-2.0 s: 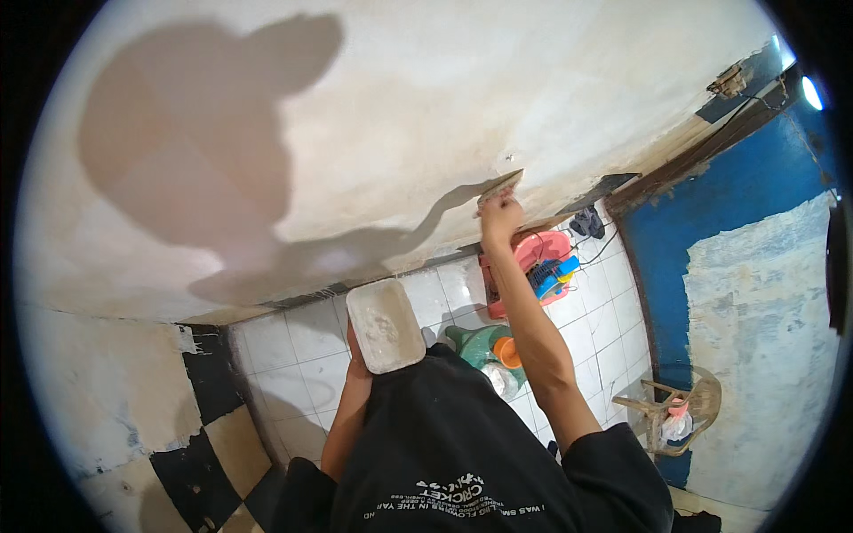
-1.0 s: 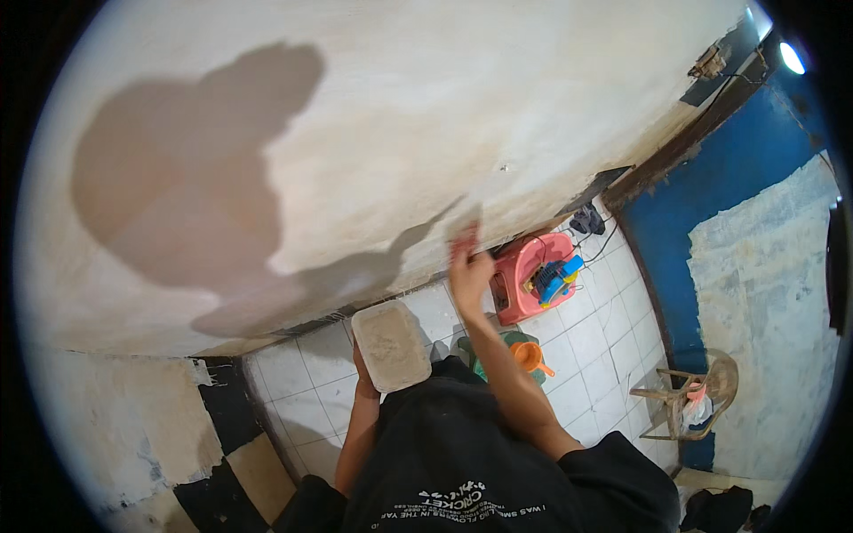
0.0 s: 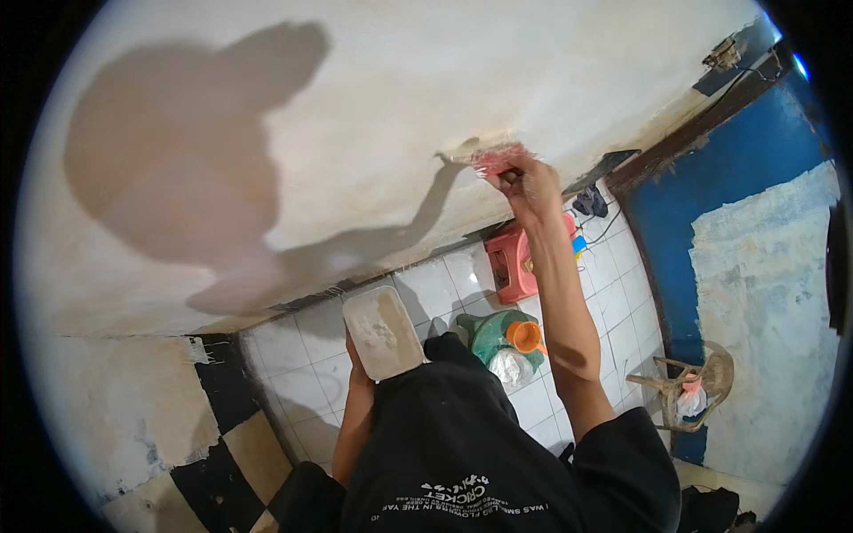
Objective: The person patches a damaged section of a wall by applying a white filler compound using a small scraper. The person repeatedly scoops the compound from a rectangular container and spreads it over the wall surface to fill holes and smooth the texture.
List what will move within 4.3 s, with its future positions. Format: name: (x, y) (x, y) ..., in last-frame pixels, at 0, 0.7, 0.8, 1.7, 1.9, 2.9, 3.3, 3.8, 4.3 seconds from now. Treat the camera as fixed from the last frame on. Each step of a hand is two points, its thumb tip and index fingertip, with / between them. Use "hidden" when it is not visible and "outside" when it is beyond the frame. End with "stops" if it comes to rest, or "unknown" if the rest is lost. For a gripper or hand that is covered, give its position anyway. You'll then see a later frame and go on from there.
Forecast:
white rectangular filler container: hidden hidden hidden (433, 311) (432, 316) (421, 320) stops
red plastic scraper: (493, 156) (521, 175) (540, 179) (501, 192) (526, 185) (516, 193) (519, 216) (525, 198) (512, 191)
right hand: (513, 158)/(505, 156) (539, 174)/(532, 172) (551, 187)/(545, 186) (510, 190)/(503, 189) (538, 190)/(532, 187) (525, 186)/(519, 183) (522, 210)/(516, 211) (540, 204)/(535, 203) (523, 186)/(516, 184)

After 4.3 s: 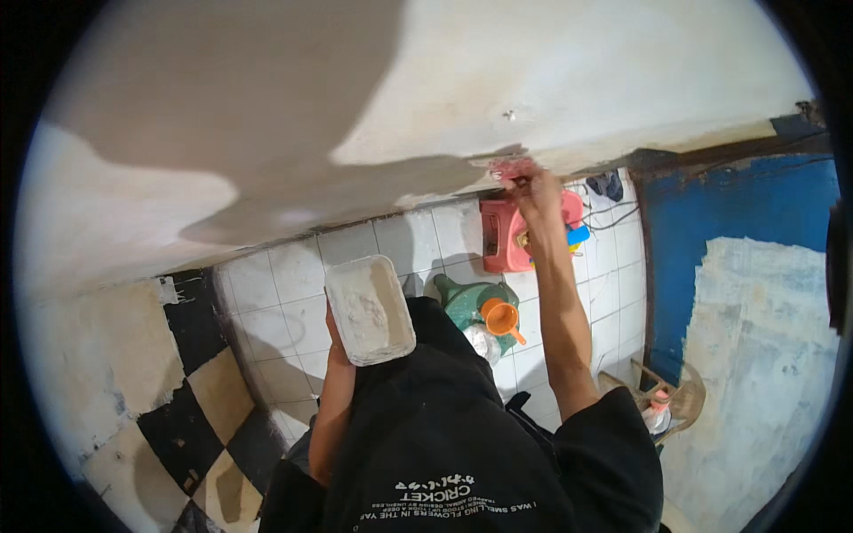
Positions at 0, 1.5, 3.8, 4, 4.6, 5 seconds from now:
red plastic scraper: (508, 168) (488, 189) (512, 191) (479, 183) (513, 170) (508, 199)
right hand: (523, 164)/(515, 160) (503, 196)/(515, 182) (523, 194)/(519, 183) (492, 176)/(486, 171) (522, 167)/(516, 158) (520, 194)/(514, 188)

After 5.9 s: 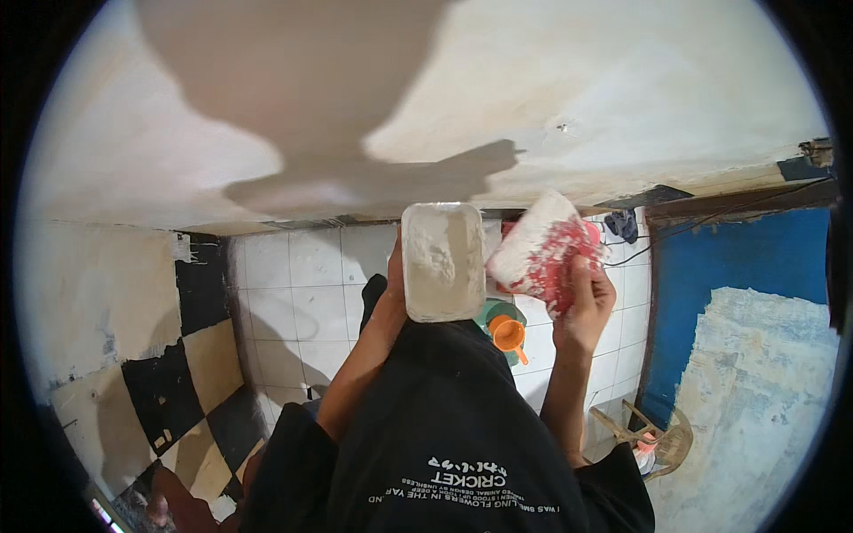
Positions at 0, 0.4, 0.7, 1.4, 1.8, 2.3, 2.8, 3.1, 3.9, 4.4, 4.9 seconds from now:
white rectangular filler container: (443, 261) (428, 258) (425, 260) (418, 264) (402, 253) (395, 252) (392, 259) (391, 268) (382, 273) (379, 279) (388, 277)
red plastic scraper: (546, 252) (434, 259) (412, 264) (423, 260) (665, 123) outside outside (752, 57) (515, 68) (551, 62) outside
left hand: (403, 226)/(445, 219) (375, 225)/(426, 213) unknown
right hand: (575, 260)/(561, 258) (447, 254)/(453, 263) (419, 255)/(427, 263) (452, 244)/(438, 255) (713, 150)/(688, 113) (525, 37)/outside (471, 18)/outside (712, 76)/(754, 68) (486, 110)/(524, 61) (513, 96)/(560, 58) (564, 5)/outside

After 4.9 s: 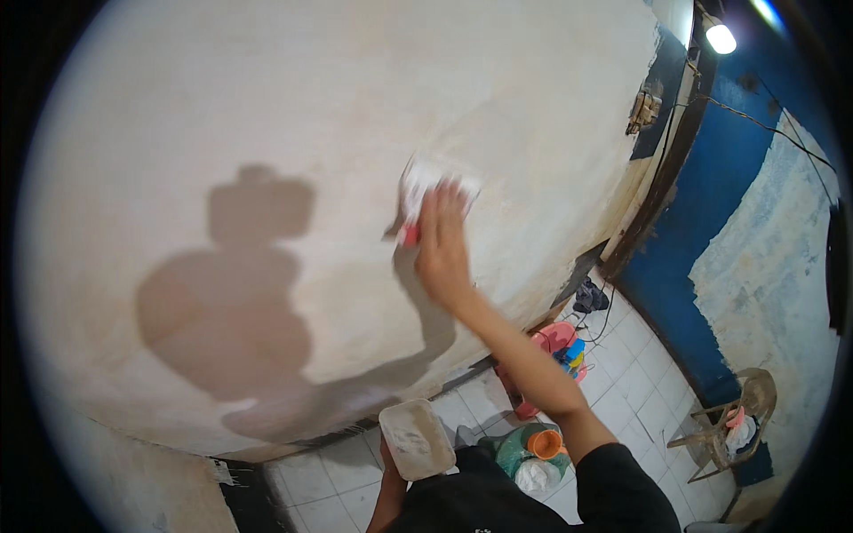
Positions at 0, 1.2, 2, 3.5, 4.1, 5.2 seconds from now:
white rectangular filler container: (417, 440) (415, 438) (407, 432) (420, 423) (418, 421) (399, 422)
red plastic scraper: (435, 197) (425, 244) (412, 333) (425, 417) (417, 419) (431, 98)
left hand: (380, 427)/(401, 416) (380, 428)/(400, 417) (372, 421)/(394, 408) (375, 411)/(413, 393) (371, 410)/(414, 391) (354, 411)/(384, 392)
right hand: (428, 232)/(432, 192) (422, 274)/(419, 239) (442, 369)/(428, 330) (431, 409)/(425, 393) (425, 413)/(420, 392) (437, 137)/(440, 91)

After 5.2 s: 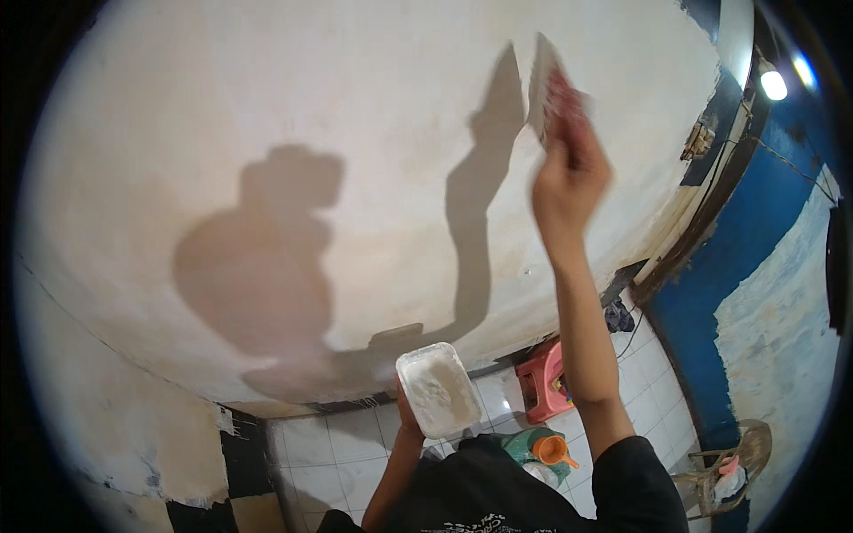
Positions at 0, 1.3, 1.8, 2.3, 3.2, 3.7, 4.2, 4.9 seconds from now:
white rectangular filler container: (439, 390) (429, 419) (429, 418) (429, 418) (413, 415) (425, 414) (430, 418) (417, 404)
red plastic scraper: (554, 96) (460, 166) (434, 186) (480, 133) (428, 267) (487, 234) (469, 245) (555, 156)
left hand: (397, 374)/(429, 360) (388, 402)/(412, 389) unknown
right hand: (554, 127)/(562, 92) (459, 197)/(456, 162) (431, 213)/(422, 181) (473, 170)/(475, 129) (442, 291)/(426, 265) (492, 258)/(483, 231) (471, 269)/(467, 244) (548, 191)/(559, 153)

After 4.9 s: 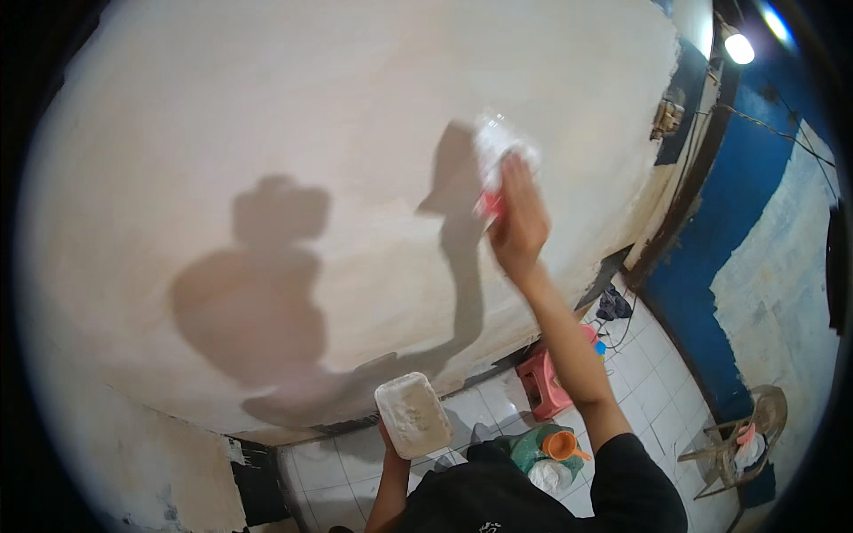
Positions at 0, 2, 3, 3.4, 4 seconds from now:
white rectangular filler container: (413, 416) (382, 417) (398, 422) (402, 430) (411, 432)
red plastic scraper: (504, 161) (404, 202) (390, 196) (354, 205) (395, 189)
left hand: (380, 411)/(401, 399) (350, 418)/(364, 402) (364, 419)/(382, 407) (367, 425)/(386, 412) (375, 424)/(395, 413)
right hand: (503, 196)/(506, 158) (418, 238)/(405, 204) (401, 231)/(393, 194) (370, 256)/(346, 219) (400, 231)/(386, 196)

